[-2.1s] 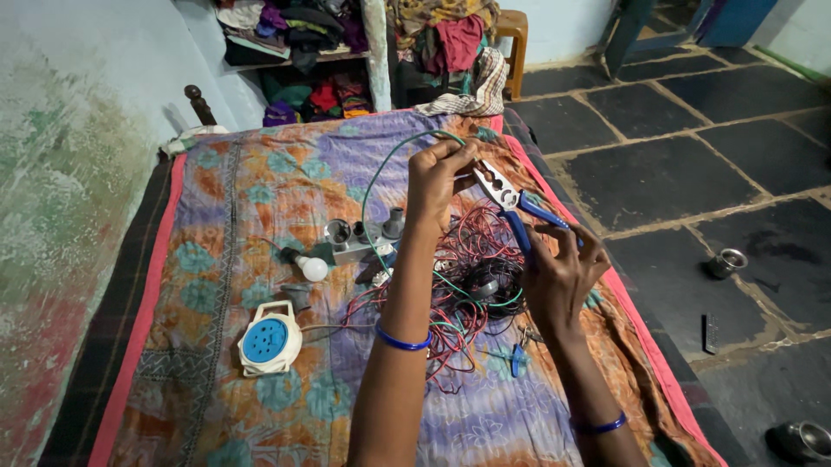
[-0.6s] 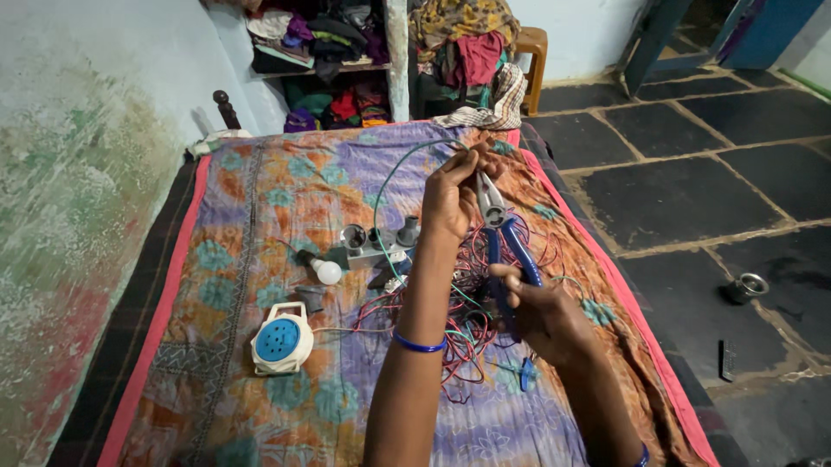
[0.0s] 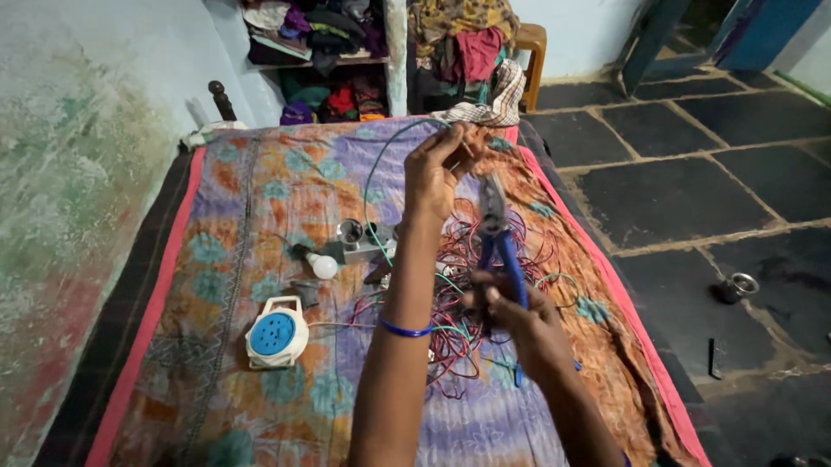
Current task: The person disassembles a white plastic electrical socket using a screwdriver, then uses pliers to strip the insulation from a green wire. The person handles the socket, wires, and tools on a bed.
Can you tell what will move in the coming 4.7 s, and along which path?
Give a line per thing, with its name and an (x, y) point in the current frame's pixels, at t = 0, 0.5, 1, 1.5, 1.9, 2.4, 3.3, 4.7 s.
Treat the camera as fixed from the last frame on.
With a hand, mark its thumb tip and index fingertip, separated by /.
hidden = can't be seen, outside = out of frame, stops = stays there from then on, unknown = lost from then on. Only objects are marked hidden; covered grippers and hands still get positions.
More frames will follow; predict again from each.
large blue-handled pliers: (495, 227) (520, 212) (520, 208) (521, 210) (494, 218) (478, 230) (513, 210) (513, 205)
left hand: (454, 131)/(463, 130) (472, 141)/(478, 141) (481, 142)/(487, 140) (479, 141)/(486, 139) (466, 145)/(474, 142) (446, 139)/(455, 133) (463, 141)/(468, 140) (469, 138)/(476, 134)
right hand: (496, 301)/(484, 279) (540, 263)/(533, 244) (542, 269)/(535, 239) (542, 263)/(539, 243) (500, 281)/(488, 267) (484, 295)/(476, 274) (536, 272)/(526, 249) (532, 257)/(529, 240)

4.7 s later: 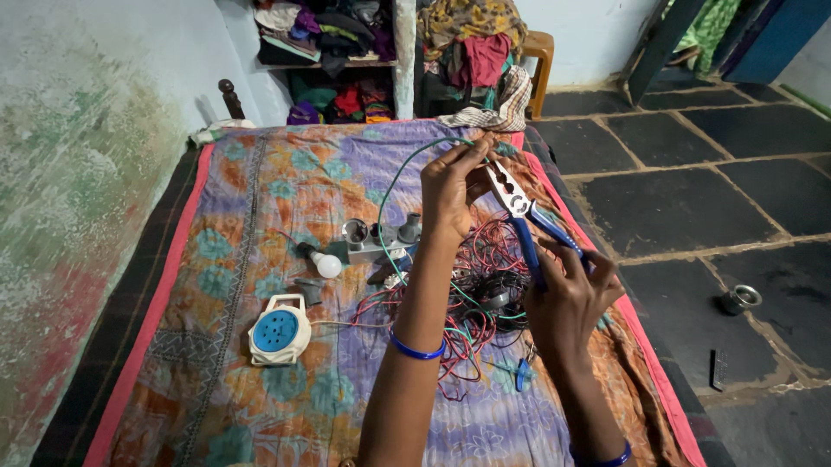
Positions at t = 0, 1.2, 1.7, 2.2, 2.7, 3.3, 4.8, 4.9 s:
large blue-handled pliers: (522, 211) (482, 236) (519, 212) (520, 211) (517, 213) (509, 218) (510, 220) (516, 218)
green wire: (380, 210) (360, 193) (374, 202) (378, 205) (381, 203) (377, 209) stops
left hand: (481, 144)/(487, 141) (434, 121)/(443, 127) (468, 137)/(476, 138) (477, 139)/(485, 140) (475, 138)/(486, 139) (481, 145)/(490, 149) (457, 142)/(476, 148) (461, 140)/(477, 147)
right hand: (539, 265)/(537, 247) (494, 289)/(494, 273) (541, 270)/(533, 250) (542, 271)/(533, 249) (538, 271)/(532, 245) (511, 276)/(508, 259) (507, 280)/(505, 263) (524, 278)/(523, 257)

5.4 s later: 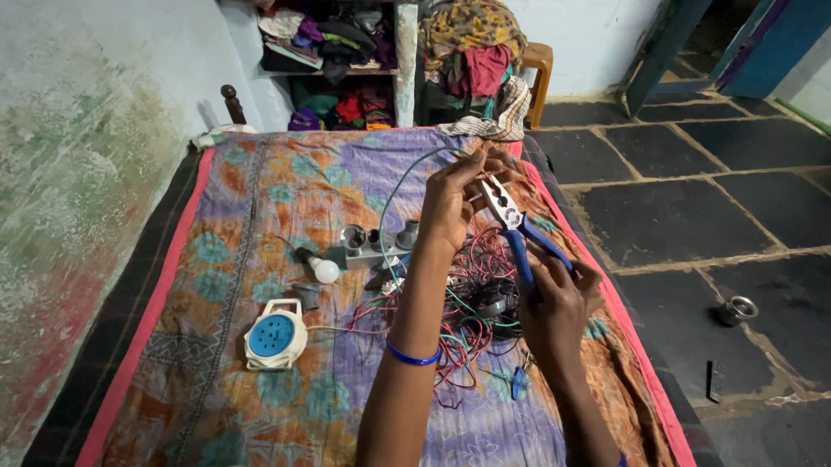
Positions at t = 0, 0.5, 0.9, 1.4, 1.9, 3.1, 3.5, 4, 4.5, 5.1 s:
large blue-handled pliers: (515, 224) (513, 223) (512, 223) (493, 232) (489, 238) (512, 226) (517, 224) (508, 230) (519, 226) (517, 225)
left hand: (478, 152)/(494, 148) (477, 155)/(495, 168) (477, 154)/(493, 169) (466, 156)/(482, 170) (457, 158)/(472, 167) (470, 159)/(484, 168) (469, 159)/(484, 170) (476, 163)/(492, 172) stops
right hand: (523, 279)/(524, 262) (521, 277)/(523, 259) (529, 281)/(527, 264) (500, 290)/(503, 281) (499, 300)/(504, 296) (525, 287)/(528, 266) (532, 284)/(533, 269) (540, 292)/(533, 271) (543, 287)/(539, 266) (539, 278)/(536, 264)

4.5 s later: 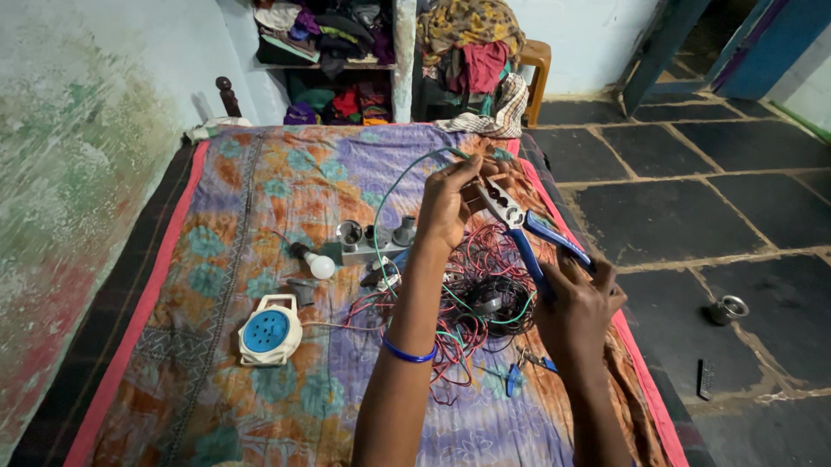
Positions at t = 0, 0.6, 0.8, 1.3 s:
large blue-handled pliers: (518, 222) (516, 221) (504, 224) (490, 225)
right hand: (541, 283)/(538, 262) (537, 275)/(534, 260) (516, 292)/(508, 271) (519, 286)/(507, 285)

